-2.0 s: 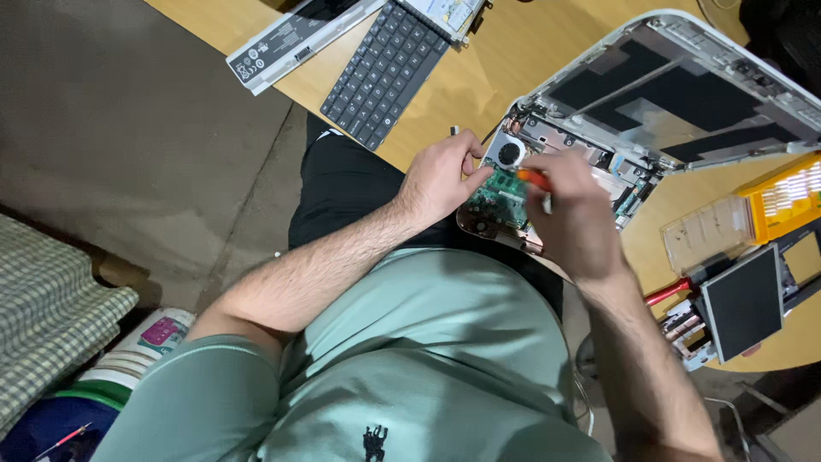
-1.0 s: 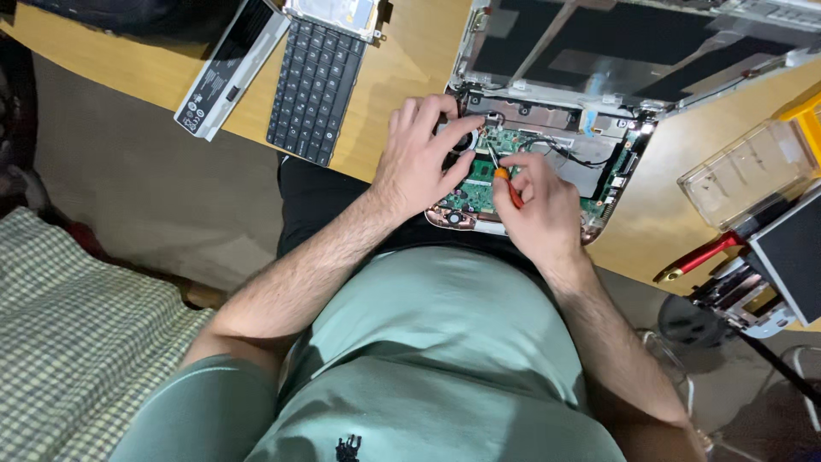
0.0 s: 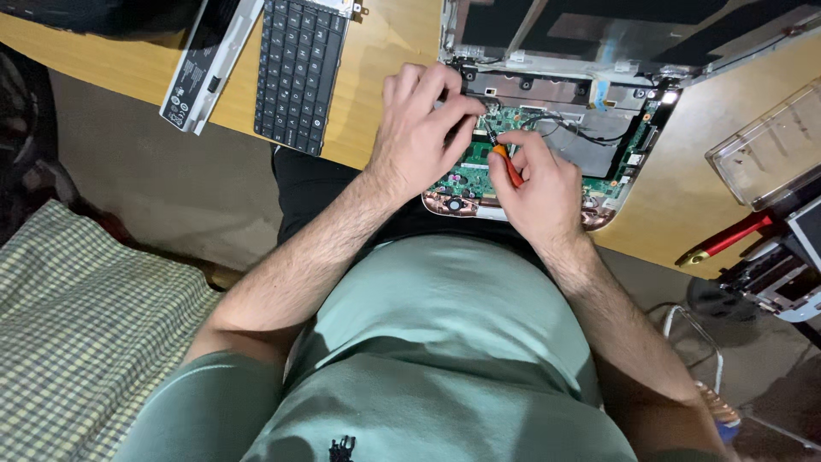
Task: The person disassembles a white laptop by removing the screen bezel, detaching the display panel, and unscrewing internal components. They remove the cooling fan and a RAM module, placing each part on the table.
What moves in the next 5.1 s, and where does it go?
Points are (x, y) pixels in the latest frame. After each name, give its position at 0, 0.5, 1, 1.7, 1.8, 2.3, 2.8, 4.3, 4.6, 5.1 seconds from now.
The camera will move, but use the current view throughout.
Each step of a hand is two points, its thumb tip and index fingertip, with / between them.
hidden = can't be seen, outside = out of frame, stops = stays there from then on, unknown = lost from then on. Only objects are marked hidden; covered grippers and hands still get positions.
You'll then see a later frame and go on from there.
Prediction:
orange-handled screwdriver: (503, 157) (501, 156) (526, 154) (546, 110) (547, 109) (544, 103) (547, 97) (550, 102) (545, 129) (527, 135)
right hand: (495, 155)/(502, 141) (498, 154)/(502, 142) (520, 151)/(515, 136) (535, 101)/(555, 97) (534, 101)/(554, 99) (532, 96)/(551, 93) (517, 104)/(565, 76) (520, 97)/(566, 85) (515, 122)/(554, 123) (517, 131)/(514, 130)

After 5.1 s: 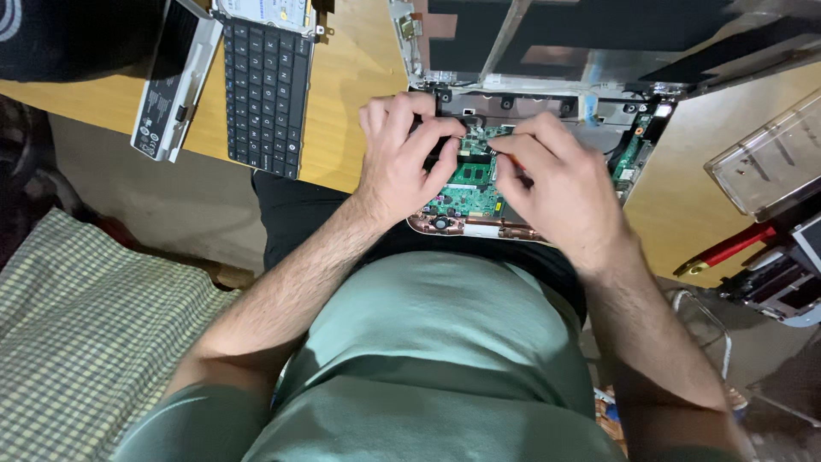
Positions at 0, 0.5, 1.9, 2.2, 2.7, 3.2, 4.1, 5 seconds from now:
orange-handled screwdriver: (511, 157) (502, 162) (498, 167) (512, 187) (488, 151) (487, 144) (487, 147) (479, 144)
left hand: (453, 138)/(456, 133) (449, 136)/(457, 130) (447, 135)/(455, 134) (446, 141)/(452, 140) (425, 148)/(428, 135) (430, 162)/(428, 121) (446, 156)/(430, 123) (406, 148)/(401, 143)
right hand: (500, 153)/(496, 151) (487, 151)/(484, 144) (484, 148)/(485, 143) (495, 177)/(498, 167) (459, 143)/(468, 130) (463, 133)/(470, 139) (449, 151)/(459, 127) (458, 140)/(460, 131)

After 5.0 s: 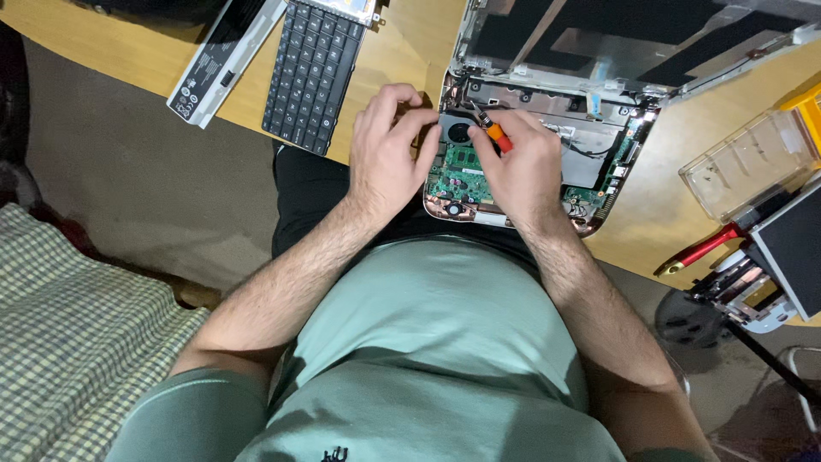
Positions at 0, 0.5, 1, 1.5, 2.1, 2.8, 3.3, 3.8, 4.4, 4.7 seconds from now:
orange-handled screwdriver: (496, 133) (501, 130) (526, 154) (508, 190) (521, 241) (519, 265) (518, 266) (514, 270) (503, 276) (517, 268)
small silver and black cooling fan: (457, 131) (459, 131) (431, 120) (465, 182) (479, 225) (478, 243) (485, 250) (483, 248) (484, 230) (467, 231)
left hand: (435, 128)/(432, 122) (443, 106)/(435, 116) (407, 106)/(397, 134) (440, 154)/(439, 176) (472, 225)/(476, 211) (471, 242)/(475, 227) (466, 245)/(471, 242) (466, 244)/(472, 242) (484, 278)/(475, 247) (458, 243)/(451, 213)
right hand: (479, 129)/(482, 120) (472, 128)/(487, 115) (498, 154)/(511, 147) (460, 180)/(461, 169) (479, 228)/(483, 213) (483, 235)/(482, 230) (483, 238)/(482, 230) (483, 243)/(481, 232) (470, 254)/(480, 239) (460, 281)/(481, 246)

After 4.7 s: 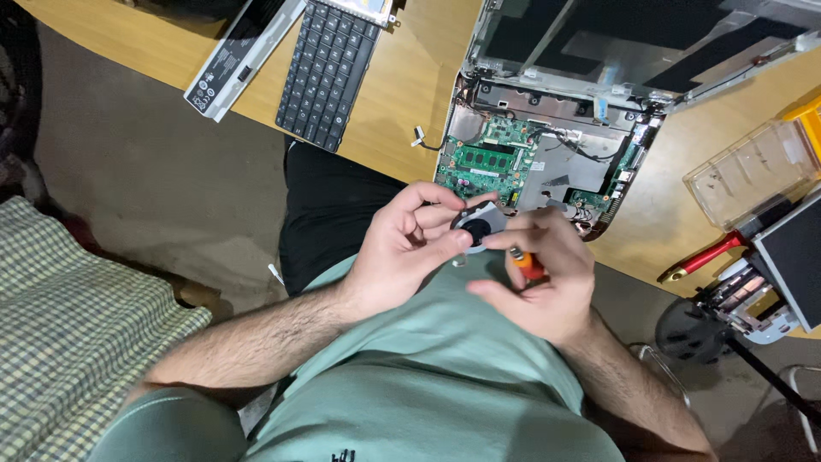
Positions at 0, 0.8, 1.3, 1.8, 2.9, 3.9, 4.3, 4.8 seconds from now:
orange-handled screwdriver: (526, 263) (538, 261) (537, 252) (527, 241) (507, 266) (504, 235) (500, 233) (515, 245)
small silver and black cooling fan: (477, 227) (485, 233) (485, 229) (475, 224) (457, 223) stops
left hand: (467, 239)/(461, 210) (481, 241)/(482, 218) (479, 239)/(480, 219) (478, 233)/(475, 212) (472, 219)/(473, 207) (471, 205)/(471, 200) stops
right hand: (470, 275)/(491, 241) (502, 240)/(507, 235) (502, 232)/(508, 229) (492, 224)/(502, 224) (491, 261)/(501, 246) (508, 228)/(510, 225) (504, 235)/(511, 224) (488, 240)/(523, 219)

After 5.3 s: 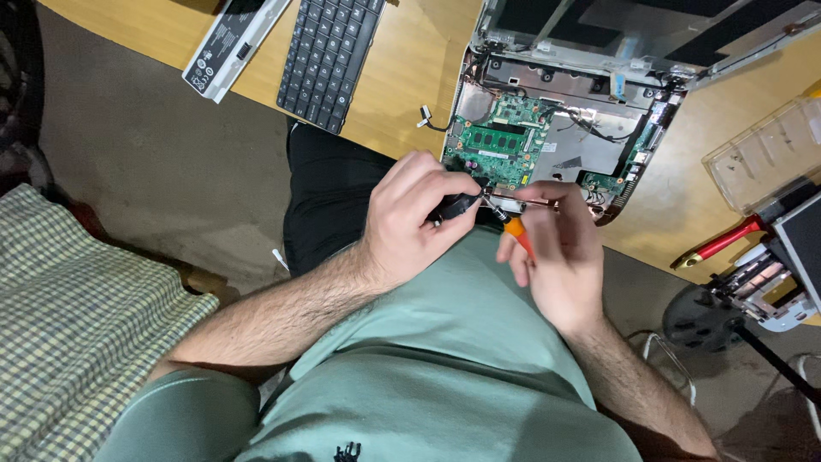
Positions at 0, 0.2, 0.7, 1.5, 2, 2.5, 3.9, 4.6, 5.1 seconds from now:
orange-handled screwdriver: (516, 230) (520, 230) (519, 230) (553, 205) (562, 213) (566, 238) (534, 213) (508, 197) (506, 187)
small silver and black cooling fan: (455, 205) (455, 206) (456, 204) (499, 203) (500, 204) (500, 209) (472, 200) (368, 61) (322, 10)
left hand: (477, 190)/(477, 189) (477, 191)/(476, 188) (475, 190)/(479, 185) (476, 212)/(478, 184) (467, 192)/(478, 171) (487, 233)/(495, 172) (470, 217)/(463, 176) (361, 70)/(354, 50) (316, 12)/(297, 27)
right hand: (533, 211)/(523, 201) (492, 224)/(527, 205) (495, 221)/(515, 203) (508, 207)/(522, 202) (506, 210)/(530, 213) (498, 215)/(517, 203) (495, 213)/(502, 212) (478, 200)/(484, 218) (481, 192)/(481, 200)

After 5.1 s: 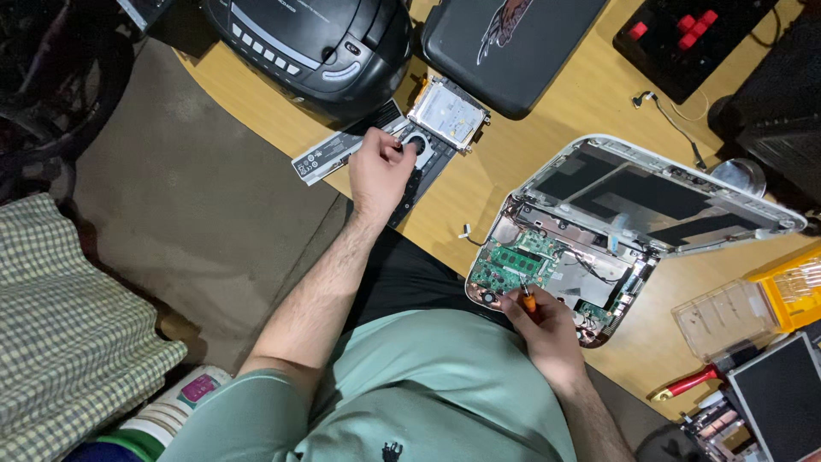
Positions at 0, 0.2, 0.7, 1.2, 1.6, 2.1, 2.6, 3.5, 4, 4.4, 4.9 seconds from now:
orange-handled screwdriver: (527, 300) (530, 303) (547, 317) (662, 337) (651, 339) (645, 335) (649, 341) (643, 330) (586, 287) (577, 278) (571, 278)
left hand: (410, 146)/(396, 153) (408, 151)/(389, 148) (416, 157)/(388, 137) (476, 228)/(473, 222) (488, 228)/(487, 224) (482, 217)/(481, 213) (469, 235)/(475, 226) (480, 244)/(473, 229) (492, 230)/(481, 213) stops
right hand: (507, 300)/(504, 306) (503, 300)/(502, 306) (530, 314)/(530, 318) (656, 330)/(641, 332) (618, 323)/(630, 340) (617, 321)/(626, 334) (627, 330)/(628, 337) (629, 332)/(622, 327) (574, 284)/(583, 279) (555, 270)/(575, 271) (552, 266)/(569, 270)

